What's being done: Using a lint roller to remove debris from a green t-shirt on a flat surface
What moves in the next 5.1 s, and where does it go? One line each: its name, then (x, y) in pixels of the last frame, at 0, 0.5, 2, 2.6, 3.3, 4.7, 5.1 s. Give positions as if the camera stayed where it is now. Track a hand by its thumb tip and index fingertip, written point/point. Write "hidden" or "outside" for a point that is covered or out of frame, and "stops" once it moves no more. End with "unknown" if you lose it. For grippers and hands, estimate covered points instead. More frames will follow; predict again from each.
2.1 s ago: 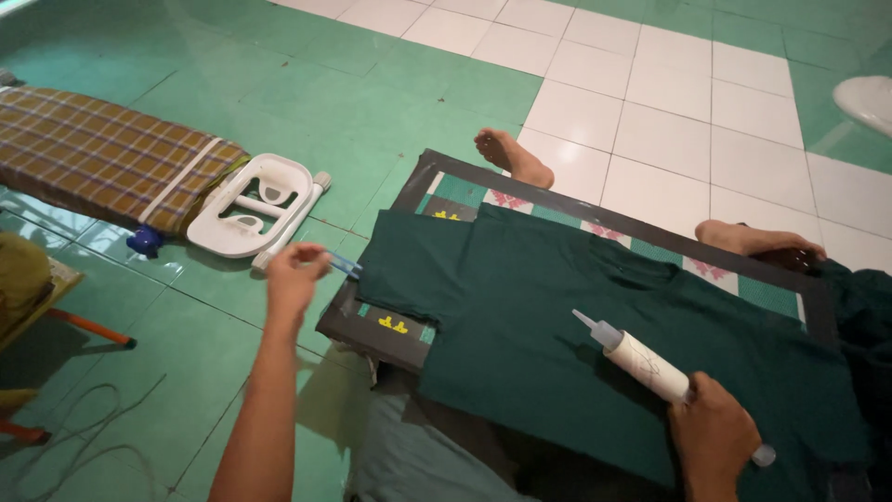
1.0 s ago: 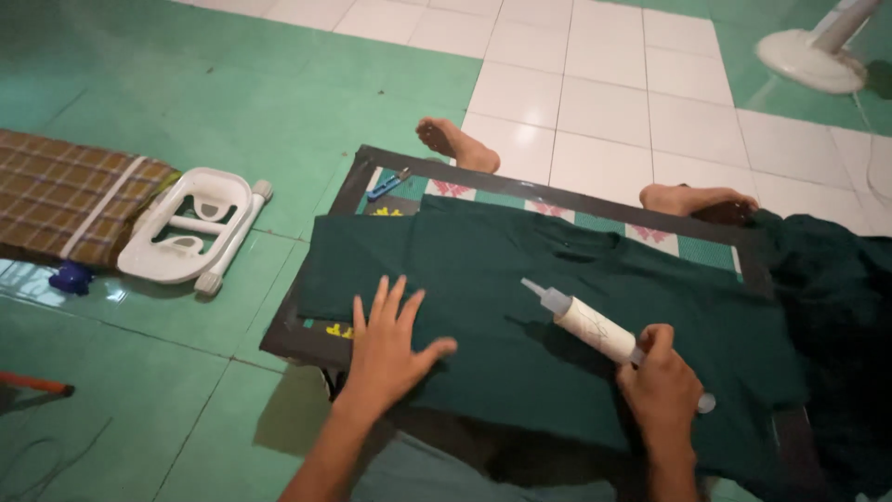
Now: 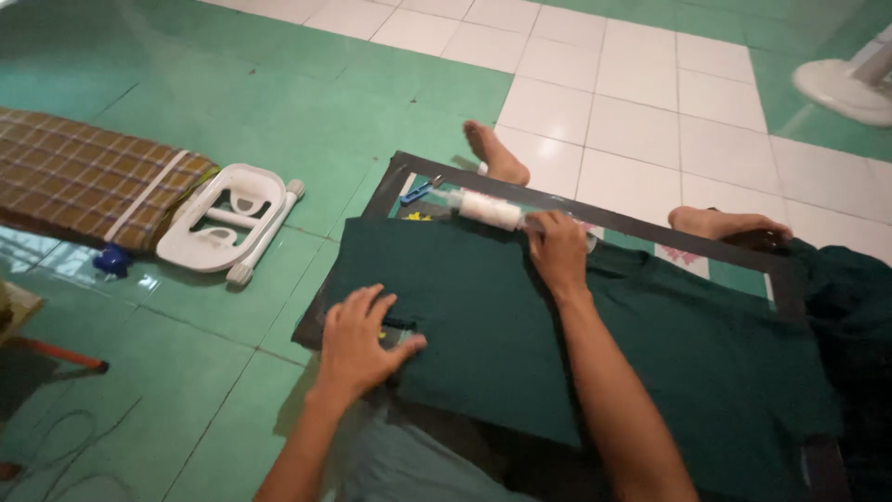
white lint roller with clear handle: (502, 215) (457, 238) (430, 198) (430, 150) (444, 151) (427, 122) (453, 187)
left hand: (423, 341)/(390, 297) (396, 298)/(362, 266) (393, 300)/(365, 269) stops
right hand: (525, 228)/(526, 219) (491, 248)/(491, 238) (478, 170)/(467, 157) (450, 173)/(458, 160) (423, 206)/(428, 180) (462, 176)/(458, 166) (492, 202)/(486, 195)

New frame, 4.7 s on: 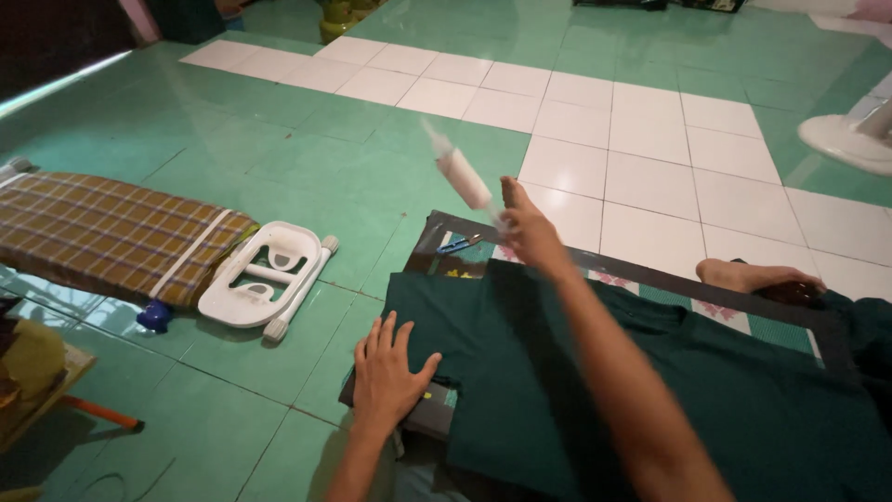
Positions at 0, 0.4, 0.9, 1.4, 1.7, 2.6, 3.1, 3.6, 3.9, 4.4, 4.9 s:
white lint roller with clear handle: (470, 187) (491, 245) stops
dark green t-shirt: (620, 390) (620, 390) (620, 390) (620, 390) (639, 407) (659, 412) (677, 419) (646, 402) (634, 392) (642, 402) (605, 405)
left hand: (437, 356)/(411, 324) (438, 356)/(411, 324) (443, 356)/(411, 324) (431, 343)/(410, 313) (504, 297)/(510, 278) (521, 296)/(520, 289) (519, 286)/(512, 298) (526, 278)/(518, 280) (523, 283)/(518, 271) (566, 459)/(574, 393) (665, 414)/(647, 381)
right hand: (504, 236)/(500, 227) (531, 260)/(525, 253) (514, 257)/(515, 179) (698, 329)/(693, 305) (779, 368)/(778, 348) (807, 405)/(805, 391) (855, 391)/(838, 385) (783, 340)/(781, 336) (772, 336)/(776, 329) (800, 379)/(805, 373) (759, 370)/(764, 360)

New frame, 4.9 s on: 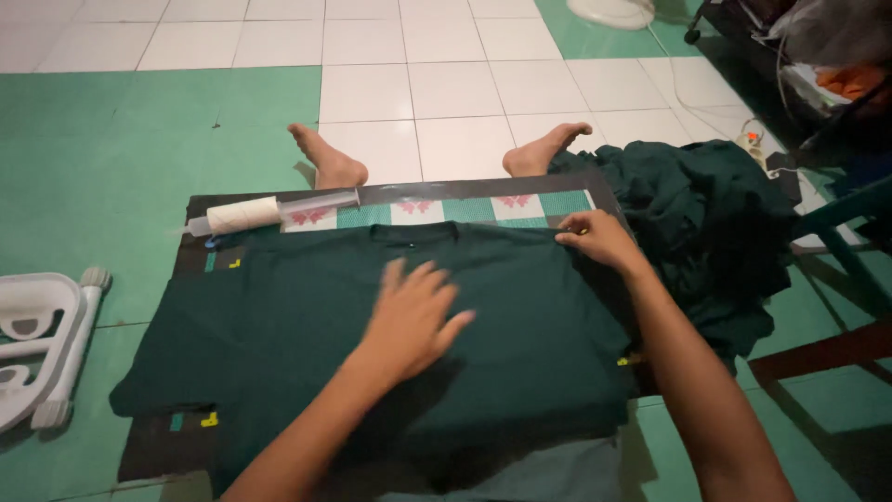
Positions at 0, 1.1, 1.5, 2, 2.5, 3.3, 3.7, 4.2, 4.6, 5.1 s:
left hand: (471, 319)/(455, 293) (549, 275)/(529, 224) (537, 302)/(515, 252) (610, 328)/(578, 259) (622, 343)/(574, 259) (436, 272)/(400, 235) (398, 256)/(365, 222) (384, 252)/(350, 220) (369, 261)/(334, 227) (234, 331)/(201, 299)
right hand: (556, 238)/(559, 227) (550, 266)/(560, 227) (580, 254)/(595, 226) (569, 266)/(581, 227) (576, 253)/(587, 220) (492, 252)/(506, 213) (486, 238)/(506, 209) (453, 257)/(472, 214) (472, 244)/(495, 211) (476, 243)/(495, 209)

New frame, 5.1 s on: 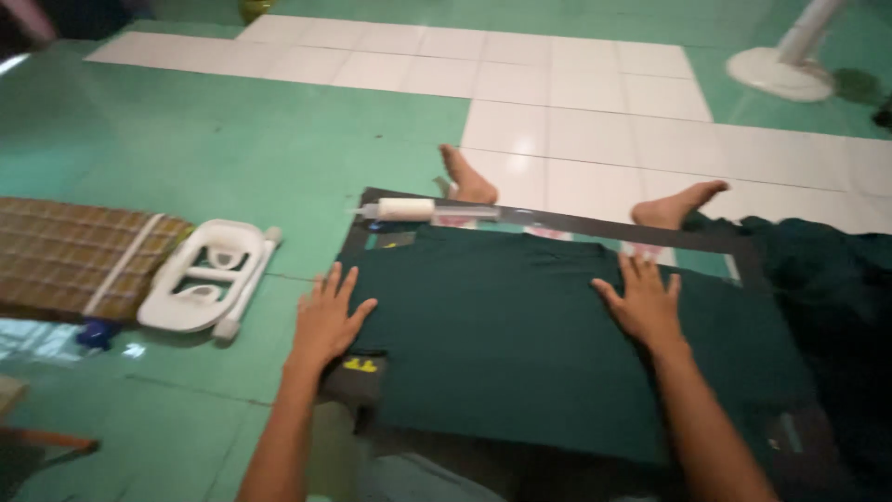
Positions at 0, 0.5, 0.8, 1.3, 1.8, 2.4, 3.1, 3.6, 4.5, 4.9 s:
left hand: (377, 302)/(357, 270) (364, 304)/(346, 269) (362, 284)/(345, 252) (392, 314)/(373, 277) (348, 287)/(332, 263) (360, 291)/(332, 262) (491, 275)/(465, 244) (487, 275)/(464, 243) (535, 277)/(520, 243) (534, 277)/(520, 244)
right hand: (597, 280)/(622, 253) (417, 301)/(420, 254) (416, 307)/(418, 265) (415, 304)/(420, 266) (416, 304)/(421, 267) (418, 304)/(421, 265) (512, 283)/(523, 248) (612, 262)/(642, 232) (587, 243)/(584, 238) (573, 250)/(577, 249)

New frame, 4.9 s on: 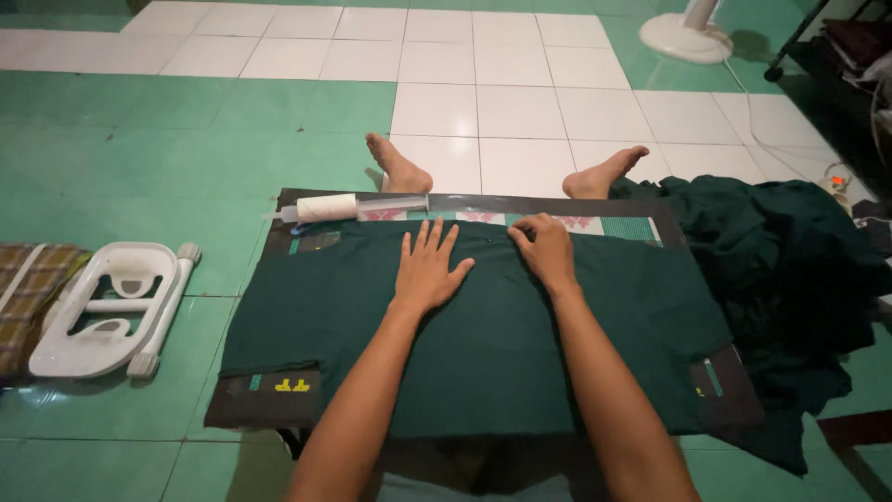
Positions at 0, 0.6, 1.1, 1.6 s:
left hand: (472, 261)/(456, 229) (329, 238)/(316, 228) (322, 241)/(308, 232) (292, 234)/(285, 227)
right hand: (508, 229)/(513, 227) (525, 216)/(526, 227) (553, 208)/(544, 228) (553, 210)/(543, 232)

